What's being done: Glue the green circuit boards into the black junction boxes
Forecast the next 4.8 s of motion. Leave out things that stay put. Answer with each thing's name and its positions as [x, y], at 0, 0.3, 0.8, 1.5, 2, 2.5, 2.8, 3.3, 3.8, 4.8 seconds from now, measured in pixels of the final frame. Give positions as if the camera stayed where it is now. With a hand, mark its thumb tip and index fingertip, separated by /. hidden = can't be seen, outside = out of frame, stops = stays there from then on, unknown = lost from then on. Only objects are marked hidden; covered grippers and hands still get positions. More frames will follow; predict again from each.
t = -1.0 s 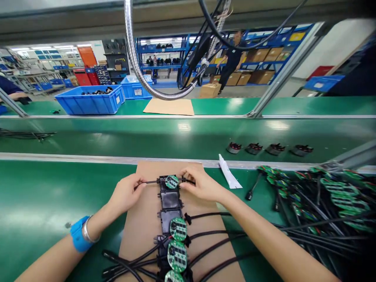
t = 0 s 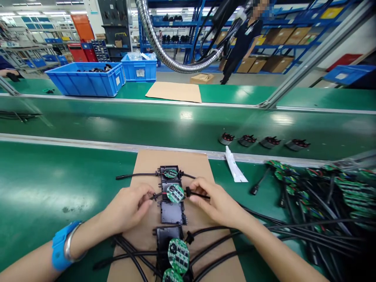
round green circuit board with cables: [179, 255] [179, 255] [177, 259] [173, 213] stops
round green circuit board with cables: [172, 277] [172, 277] [172, 277] [172, 277] outside [173, 248] [171, 242] stops
left hand: [148, 203]/[154, 199] [147, 192]/[154, 189] [154, 256]/[161, 249] [147, 212]/[158, 202] [150, 272]/[156, 274] [146, 238]/[149, 242] [141, 235]/[146, 239] [138, 275]/outside [132, 277]/[130, 281] [156, 205]/[158, 204]
right hand: [191, 198]/[191, 195] [193, 188]/[190, 193] [179, 269]/[181, 258] [196, 214]/[190, 214] outside [189, 244]/[191, 241] [189, 240]/[187, 235] outside [219, 280]/outside [232, 164]/[238, 168]

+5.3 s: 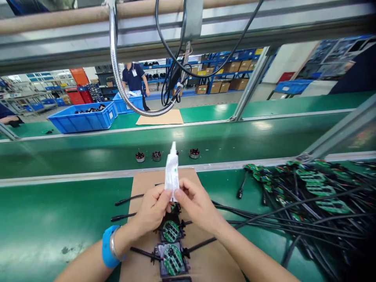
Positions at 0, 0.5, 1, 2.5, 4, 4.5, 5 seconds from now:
white glue tube: [172, 174] [170, 184] [165, 183] [168, 152] [158, 167] stops
left hand: [173, 189]/[174, 202] [169, 199]/[174, 207] [167, 193]/[168, 197] [148, 177]/[157, 180] [162, 220]/[168, 202] stops
right hand: [172, 188]/[173, 197] [172, 197]/[171, 209] [166, 202]/[168, 217] [162, 156]/[156, 154] [158, 155]/[163, 168] stops

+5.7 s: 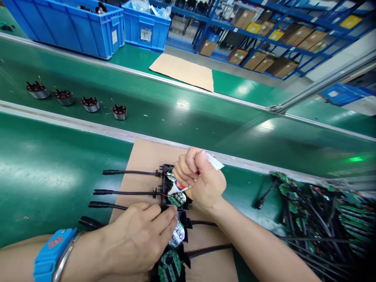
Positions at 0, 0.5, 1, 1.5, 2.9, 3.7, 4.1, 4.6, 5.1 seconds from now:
white glue tube: [196, 172] [207, 185] [205, 178] [212, 229] [230, 246] outside outside outside outside
left hand: [168, 239]/[178, 219] [167, 237]/[179, 219] [165, 235]/[177, 219] [166, 280]/[171, 266] outside/[176, 276] outside outside outside outside
right hand: [201, 149]/[196, 174] [213, 158]/[210, 185] [212, 154]/[207, 177] [240, 210]/[221, 238] [266, 240]/[242, 259] unknown

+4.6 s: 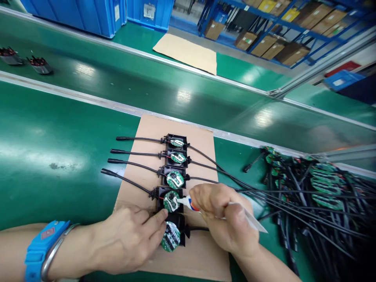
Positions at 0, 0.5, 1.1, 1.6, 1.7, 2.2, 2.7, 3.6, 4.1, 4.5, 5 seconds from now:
round green circuit board with cables: [170, 236] [170, 236] [170, 236] [170, 236] [170, 236] [170, 236] [170, 236] [171, 238] [174, 232] [170, 224] [171, 224]
white glue tube: [216, 211] [201, 239] [222, 259] [213, 241] [215, 244] outside [204, 165] [241, 150] stops
left hand: [153, 245]/[166, 227] outside/[163, 269] outside/[166, 270] [153, 281]/[164, 270] outside/[163, 273] outside [261, 193]/[232, 179] [146, 225]/[147, 227] [157, 235]/[159, 238] [157, 228]/[157, 234] [159, 228]/[158, 234]
right hand: [247, 208]/[226, 222] [209, 249]/[197, 259] [231, 269]/[218, 279] [222, 248]/[212, 258] [223, 259]/[214, 265] unknown

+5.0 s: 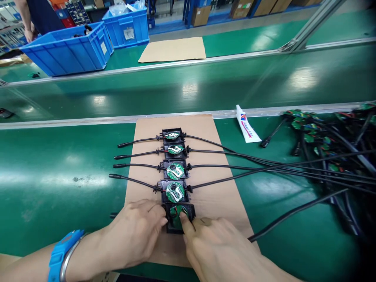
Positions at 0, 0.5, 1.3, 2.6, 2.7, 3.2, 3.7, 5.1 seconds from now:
round green circuit board with cables: [175, 191] [175, 191] [175, 191] [175, 191] [175, 191] [180, 198] [175, 191] [176, 190]
left hand: [162, 219]/[165, 226] [152, 219]/[152, 226] [168, 238]/[179, 234] [161, 213]/[175, 202] [149, 192]/[157, 188] [153, 194]/[153, 206] [162, 190]/[162, 196] [168, 202]/[174, 203]
right hand: [197, 241]/[181, 216] [194, 243]/[179, 215] [207, 232]/[205, 243] [208, 204]/[194, 198] [203, 192]/[194, 186] [215, 218]/[197, 208] [198, 210]/[188, 207] [199, 201]/[193, 200]

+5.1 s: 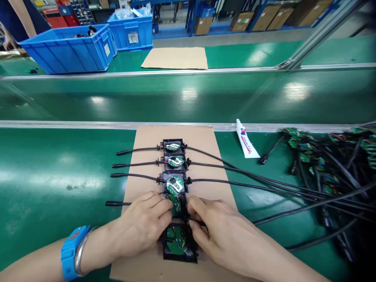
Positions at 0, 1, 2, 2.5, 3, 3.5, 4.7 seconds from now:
round green circuit board with cables: [175, 204] [182, 208] [173, 207] [172, 200] [174, 215] stops
left hand: [167, 219]/[173, 219] [168, 227]/[180, 215] [155, 213]/[172, 205] [153, 203]/[158, 206] [155, 179]/[158, 178] [163, 180]/[162, 184] [156, 185]/[160, 187]
right hand: [199, 219]/[193, 217] [194, 208]/[192, 218] [196, 206]/[189, 207] [159, 222]/[159, 204] [204, 182]/[199, 177] [202, 195]/[197, 202] [183, 190]/[178, 191]

